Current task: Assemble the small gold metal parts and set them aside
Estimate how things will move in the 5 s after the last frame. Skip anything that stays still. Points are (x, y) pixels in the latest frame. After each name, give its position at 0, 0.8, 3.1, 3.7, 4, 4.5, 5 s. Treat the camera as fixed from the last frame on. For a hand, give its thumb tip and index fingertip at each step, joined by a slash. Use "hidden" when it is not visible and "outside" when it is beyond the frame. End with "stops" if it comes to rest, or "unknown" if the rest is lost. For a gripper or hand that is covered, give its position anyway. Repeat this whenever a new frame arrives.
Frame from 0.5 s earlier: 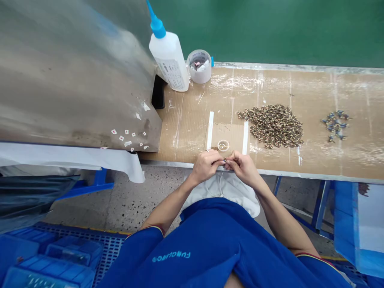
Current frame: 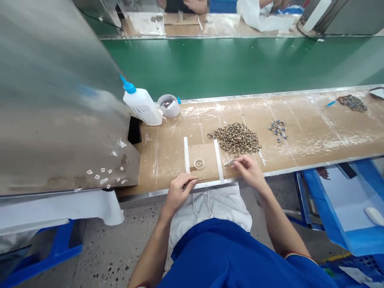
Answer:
blue and gold assembled part: (229, 164) (279, 145) (279, 144) (279, 144) (274, 144) stops
small blue bead part: hidden hidden hidden hidden (113, 215) (193, 173) (196, 173)
left hand: (194, 179)/(197, 181) (151, 135)/(142, 127) unknown
right hand: (232, 161)/(234, 164) (281, 144)/(285, 140) (281, 143)/(283, 140) (279, 135)/(285, 140) (290, 137)/(293, 143) (206, 165)/(206, 163) (198, 164)/(196, 166)

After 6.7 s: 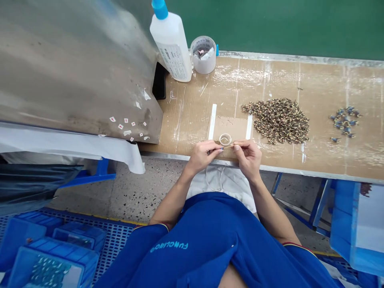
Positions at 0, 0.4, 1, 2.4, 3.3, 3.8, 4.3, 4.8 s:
small blue bead part: (221, 149) (220, 149) (219, 151) (215, 148) (223, 154) (224, 153) (224, 153) (224, 156)
small gold metal cap: hidden hidden hidden (270, 145) (229, 151) (227, 152) (226, 153) (226, 155)
thin glue applicator stick: (229, 146) (227, 147) (233, 143) (225, 139) stops
left hand: (224, 149)/(225, 151) (223, 150)/(225, 151) (222, 151)/(224, 150) (217, 148)/(218, 149) (225, 153)/(223, 156) stops
right hand: (235, 146)/(233, 146) (234, 146)/(232, 148) (242, 144)/(240, 145) (269, 148)/(269, 149) (229, 150)/(229, 150) (226, 153)/(226, 153) (226, 153)/(226, 155) (226, 154)/(226, 158)

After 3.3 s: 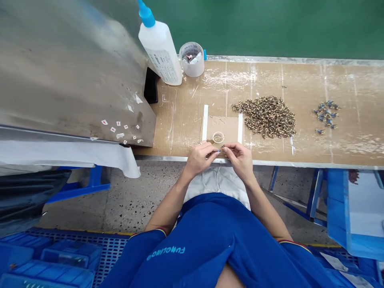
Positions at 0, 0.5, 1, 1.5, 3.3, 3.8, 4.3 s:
small gold metal cap: (223, 149) (221, 150) (221, 151) (220, 153) hidden hidden (218, 157)
left hand: (219, 152)/(218, 155) (220, 151)/(218, 155) (219, 152)/(218, 155) (219, 153)/(216, 157) (222, 162)/(220, 163) (222, 158)/(217, 161) (217, 158)/(216, 161)
right hand: (222, 148)/(223, 148) (220, 151)/(220, 151) (220, 151)/(220, 154) (220, 152)/(221, 156) unknown

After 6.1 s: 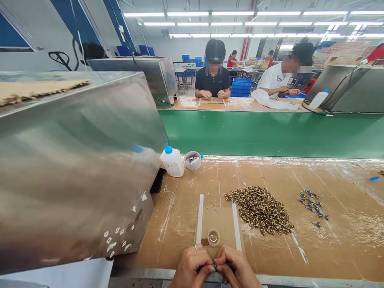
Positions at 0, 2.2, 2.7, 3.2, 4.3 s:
bunch of blue and gold assembled parts: (311, 202) (311, 202) (311, 202) (311, 202) (305, 188)
left hand: (214, 269)/(210, 275) (187, 199)/(184, 199) unknown
right hand: (216, 263)/(221, 273) (206, 133)/(208, 133) (230, 146)/(229, 143) (335, 215)/(335, 204) (298, 187)/(293, 184)

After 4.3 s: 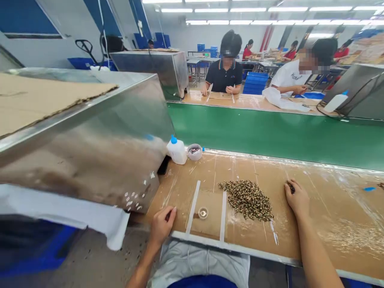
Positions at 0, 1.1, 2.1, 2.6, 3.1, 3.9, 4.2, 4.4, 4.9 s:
small white sliver: hidden hidden hidden (211, 157) (224, 128) hidden hidden hidden hidden
left hand: (174, 209)/(174, 217) (193, 174)/(194, 175) (201, 169)/(202, 171) (213, 160)/(211, 163) (220, 127)/(217, 130) (219, 145)/(217, 147) (206, 164)/(203, 169) (189, 179)/(186, 184) (181, 184)/(183, 189)

